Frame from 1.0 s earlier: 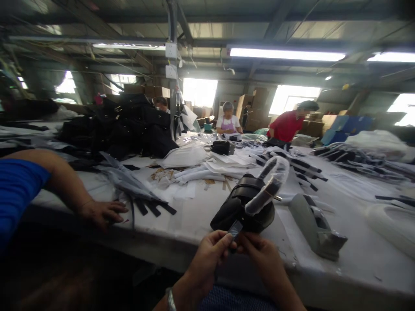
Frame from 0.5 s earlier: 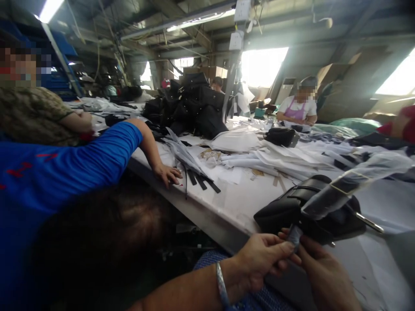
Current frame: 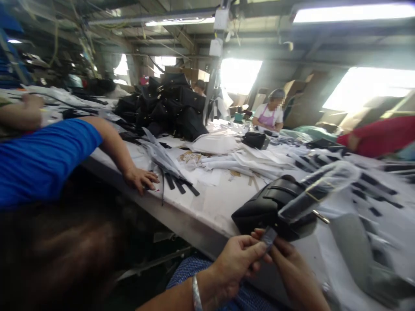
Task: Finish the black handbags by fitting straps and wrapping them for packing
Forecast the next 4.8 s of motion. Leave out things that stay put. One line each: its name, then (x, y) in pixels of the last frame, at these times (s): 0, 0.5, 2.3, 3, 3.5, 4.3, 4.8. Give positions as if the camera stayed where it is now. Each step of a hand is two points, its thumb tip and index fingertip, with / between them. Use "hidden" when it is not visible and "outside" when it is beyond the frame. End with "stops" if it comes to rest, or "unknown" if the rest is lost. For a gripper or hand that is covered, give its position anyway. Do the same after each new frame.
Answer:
black handbag with wrapped handle: (276, 210) (279, 211) (271, 210) (284, 208) (300, 185) (278, 199) (279, 195)
left hand: (271, 244)/(270, 254) (270, 243)/(266, 250) (248, 221)/(251, 236) (255, 195)/(257, 192) (246, 188)/(243, 174) (263, 223)/(260, 221) (220, 171)/(217, 170)
right hand: (265, 240)/(258, 234) (281, 249)/(282, 243) (313, 250)/(306, 250) (359, 155)/(329, 160) (333, 124)/(329, 130) unknown

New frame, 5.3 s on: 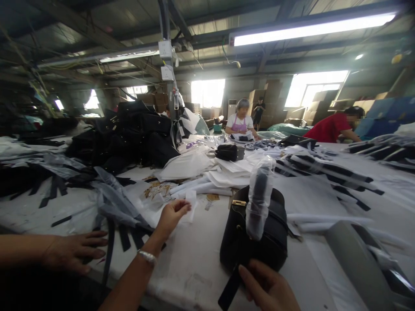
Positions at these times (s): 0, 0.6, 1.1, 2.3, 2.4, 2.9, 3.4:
small translucent strap sleeve: (189, 206) (226, 256) outside (233, 274) (236, 272) stops
left hand: (191, 205)/(191, 205) (230, 260)/(230, 265) (206, 282)/(199, 282) (240, 261)/(237, 259) (242, 259)/(238, 257) (239, 253)/(238, 250) (239, 252)/(237, 250)
right hand: (238, 265)/(238, 277) (236, 264)/(232, 271) (241, 261)/(235, 257) (249, 267)/(240, 259) (248, 270)/(241, 260) (242, 259)/(239, 267) (244, 251)/(243, 268)

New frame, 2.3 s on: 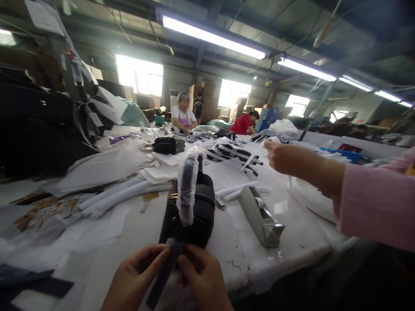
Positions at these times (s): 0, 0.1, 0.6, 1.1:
left hand: (171, 252)/(172, 251) (173, 250)/(173, 248) (171, 245)/(172, 241) (171, 244)/(172, 242)
right hand: (179, 254)/(174, 249) (178, 256)/(175, 250) (173, 250)/(173, 257) (175, 241)/(176, 257)

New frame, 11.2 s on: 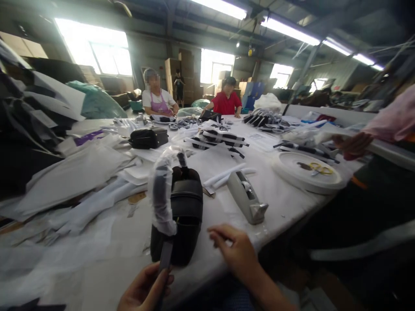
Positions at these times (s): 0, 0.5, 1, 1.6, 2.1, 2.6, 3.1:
black handbag with wrapped handle: hidden hidden (178, 213) (168, 213) (167, 212) (169, 213) (171, 216)
small translucent strap sleeve: hidden hidden (167, 256) (163, 258) (164, 260) (164, 264) (170, 267)
right hand: (216, 228)/(213, 227) (260, 197)/(259, 200) (262, 216)/(264, 218) (164, 261)/(165, 239) (163, 255)/(174, 248) (174, 258)/(175, 260) (168, 257)/(170, 256)

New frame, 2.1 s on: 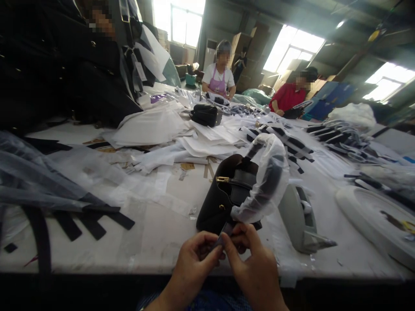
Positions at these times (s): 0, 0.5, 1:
small translucent strap sleeve: (222, 240) (222, 244) (224, 248)
left hand: (225, 246)/(223, 245) (225, 251)/(223, 251) (227, 256)/(225, 263)
right hand: (224, 235)/(233, 234) (232, 244)/(231, 246) (224, 239)/(224, 238)

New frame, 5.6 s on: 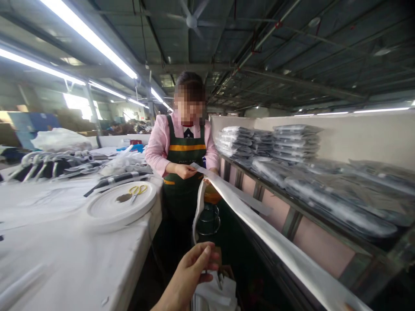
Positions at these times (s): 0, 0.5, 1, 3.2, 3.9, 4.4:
long white wrapping strip: (259, 226) (259, 226) (259, 226) hidden (226, 192) (194, 198)
left hand: (211, 244)/(215, 246) (202, 262)/(204, 253) (183, 266)/(190, 261) (193, 257)/(198, 258) (211, 296)/(215, 295) unknown

